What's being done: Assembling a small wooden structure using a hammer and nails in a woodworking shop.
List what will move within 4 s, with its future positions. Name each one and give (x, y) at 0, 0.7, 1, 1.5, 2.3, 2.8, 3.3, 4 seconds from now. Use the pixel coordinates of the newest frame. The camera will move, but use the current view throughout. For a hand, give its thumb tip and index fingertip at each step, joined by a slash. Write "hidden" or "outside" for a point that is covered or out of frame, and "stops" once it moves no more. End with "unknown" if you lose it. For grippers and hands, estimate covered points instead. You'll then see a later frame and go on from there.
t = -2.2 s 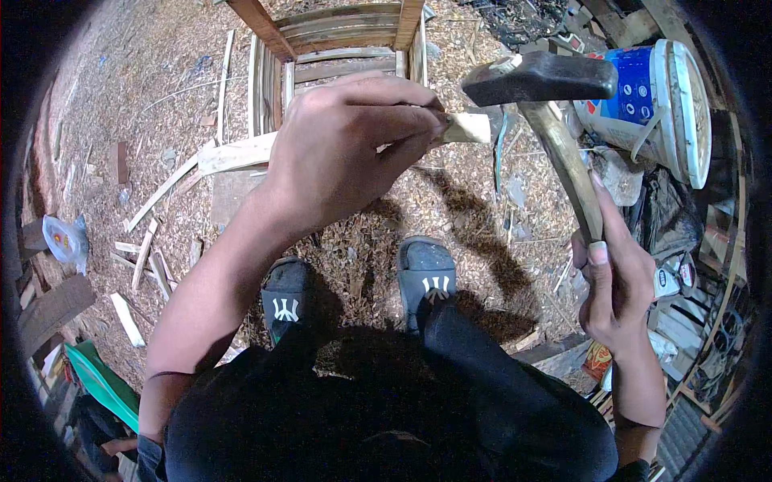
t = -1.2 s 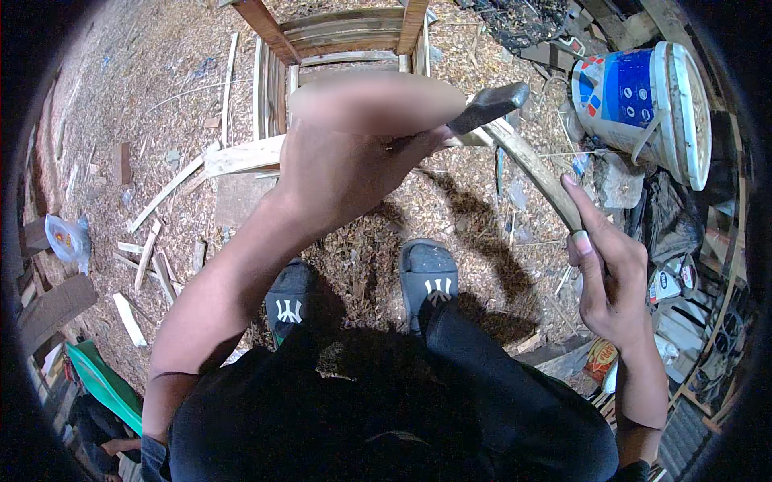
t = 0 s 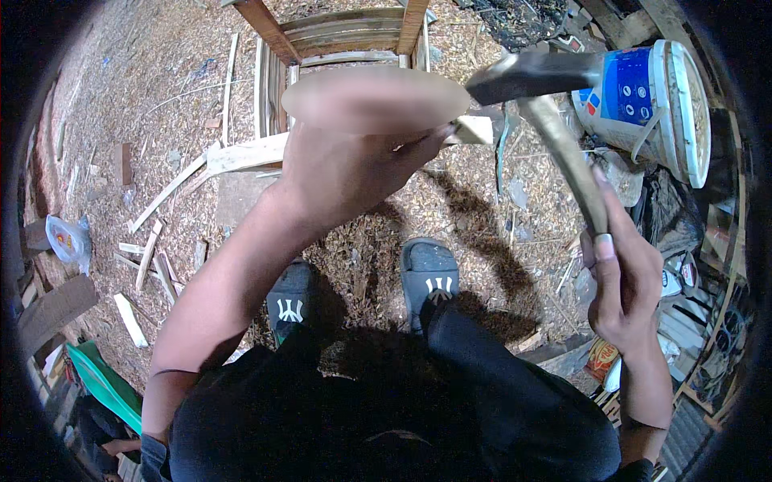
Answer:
hammer with wooden handle: (555, 133) (520, 146) (525, 141) (521, 142) (510, 143) (505, 148) (546, 130) (536, 129)
left hand: (427, 137)/(433, 126) (434, 152)/(436, 129) (442, 151)/(433, 136) (423, 156)/(451, 126) (416, 155)/(417, 134) (418, 155)/(424, 137) (426, 157)/(439, 126) (423, 157)/(450, 125)

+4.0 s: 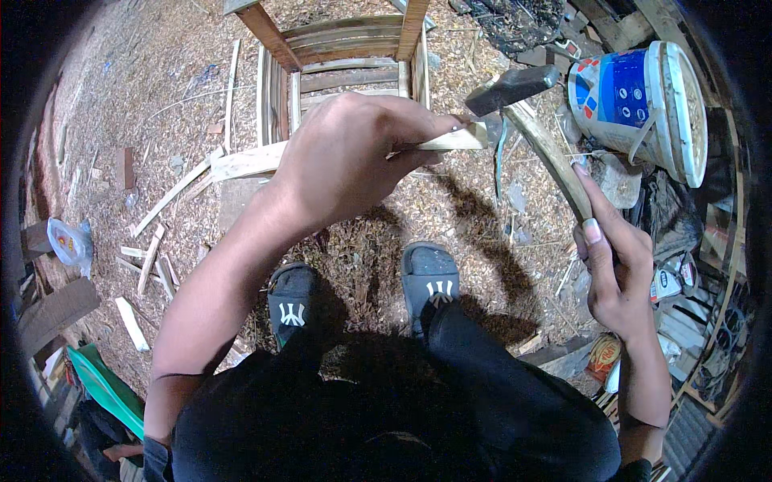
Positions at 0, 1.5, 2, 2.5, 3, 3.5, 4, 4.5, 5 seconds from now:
hammer with wooden handle: (533, 133) (521, 142) (523, 140) (509, 140) (503, 149) (509, 146) (527, 135) (506, 144) (500, 148)
small metal nail: (461, 127) (450, 129) (448, 129) stops
left hand: (423, 162)/(450, 130) (434, 136)/(438, 125) (432, 138)/(445, 133) (426, 143)/(443, 132) (424, 144)/(441, 132) (425, 144)/(442, 131) (423, 149)/(442, 133) (425, 143)/(439, 132) (425, 143)/(441, 134)
right hand: (591, 222)/(580, 168) (584, 229)/(572, 176) (585, 229)/(571, 175) (586, 233)/(569, 179) (585, 232)/(568, 178) (591, 225)/(579, 164) (589, 223)/(576, 167) stops

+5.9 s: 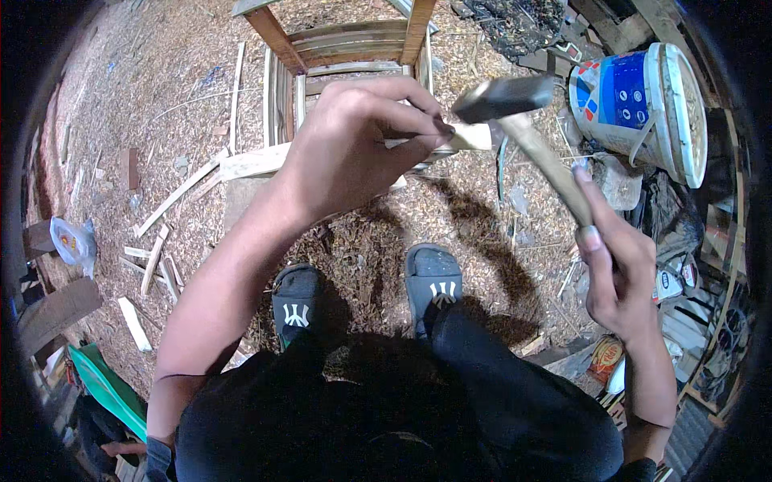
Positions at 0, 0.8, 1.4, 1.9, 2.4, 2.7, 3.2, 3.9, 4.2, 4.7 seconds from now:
hammer with wooden handle: (531, 142) (538, 137) (525, 144) (521, 148) (517, 146) (537, 145) (509, 150) (504, 156) (526, 143) (520, 148)
left hand: (426, 144)/(442, 136) (428, 145)/(445, 134) (421, 157)/(439, 141) (416, 179)/(436, 132) (415, 182)/(444, 135) (416, 180)/(437, 136) (418, 177)/(434, 142) (419, 178)/(441, 134) (419, 177)/(448, 134) (412, 181)/(448, 130)

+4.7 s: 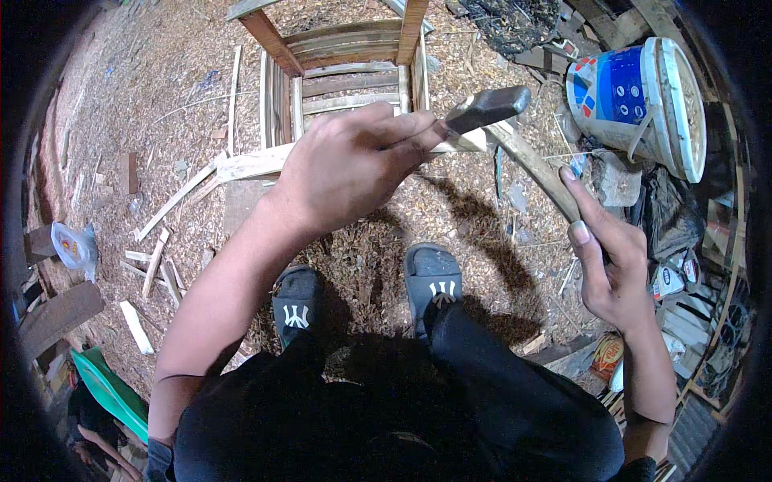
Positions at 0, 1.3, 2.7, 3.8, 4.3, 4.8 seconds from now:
hammer with wooden handle: (514, 145) (513, 143) (548, 139) (574, 132) (546, 136) (494, 152)
small metal nail: (442, 129) (441, 128) (442, 128) (435, 124) (426, 128) (426, 128)
left hand: (407, 180)/(441, 129) (408, 172)/(439, 127) (432, 152)/(424, 143) (421, 162)/(435, 135) (422, 158)/(418, 146) (423, 160)/(418, 150)

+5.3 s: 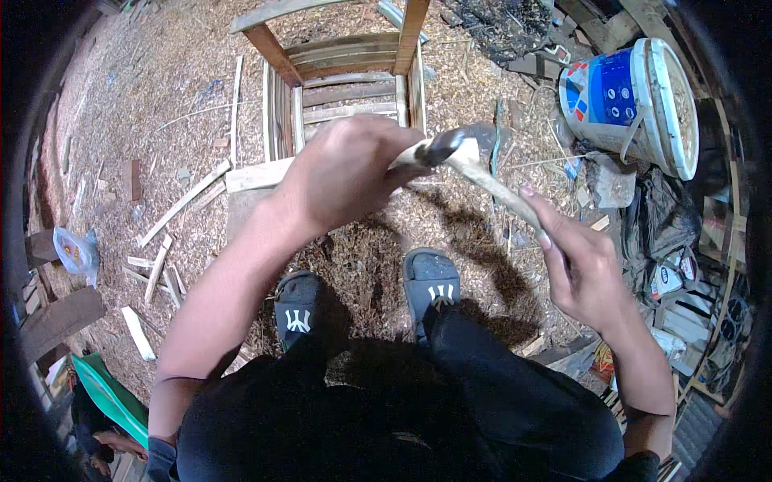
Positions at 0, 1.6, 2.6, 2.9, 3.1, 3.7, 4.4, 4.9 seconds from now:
hammer with wooden handle: (478, 176) (478, 87) (440, 103) outside (481, 5) (476, 22) (457, 32) (486, 64)
left hand: (419, 172)/(421, 154) (348, 165)/(314, 152) (289, 182)/(288, 144) (231, 177)/(234, 137) (276, 171)/(264, 149) (279, 129)/(262, 146) (285, 116)/(268, 129) (324, 151)/(305, 144)
right hand: (560, 233)/(544, 187) (477, 141)/(478, 144) (447, 115)/(475, 137) (506, 17)/(531, 33) (485, 24)/(510, 38) (460, 30)/(481, 51) (450, 30)/(451, 46) (467, 64)/(478, 80)

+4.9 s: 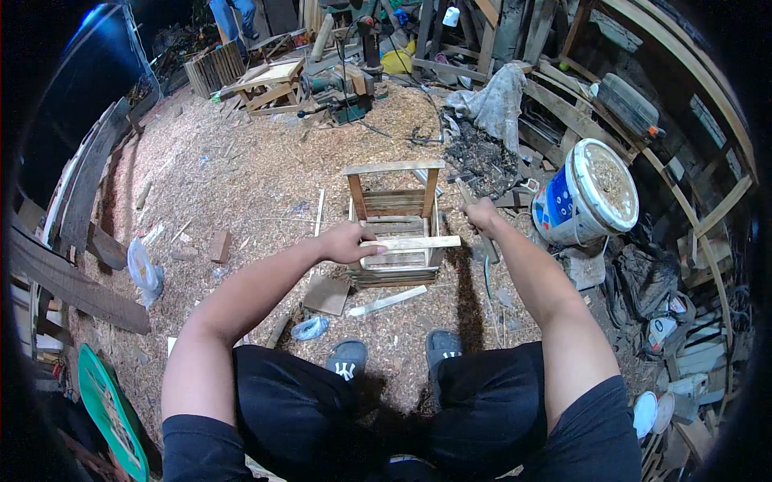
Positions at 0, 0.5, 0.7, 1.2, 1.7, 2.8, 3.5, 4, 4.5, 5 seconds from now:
hammer with wooden handle: (472, 205) (457, 220) (460, 237) (446, 279) (446, 279) (446, 279) (446, 279) (446, 279) (446, 279) hidden
short pale wooden slat: (209, 318) (209, 318) (209, 318) (209, 318) (209, 318) (209, 318) (209, 318) (209, 318) (209, 318) (225, 325)
left hand: (382, 249)/(369, 249) (384, 249)/(371, 249) (395, 245)/(375, 243) (390, 251)/(365, 255) (375, 254)/(345, 253) (348, 249)/(349, 237) (323, 256)/(317, 236) (237, 282)/(228, 267) (184, 330)/(174, 322) (212, 352)/(203, 339)
right hand: (458, 206)/(465, 215) (450, 220)/(457, 229) (463, 220)/(466, 226) (434, 230)/(449, 244) (433, 246)/(459, 251) (412, 232)/(407, 231) (378, 238)/(369, 205) (295, 248)/(282, 221) (264, 288)/(249, 271) (249, 312)/(235, 302)

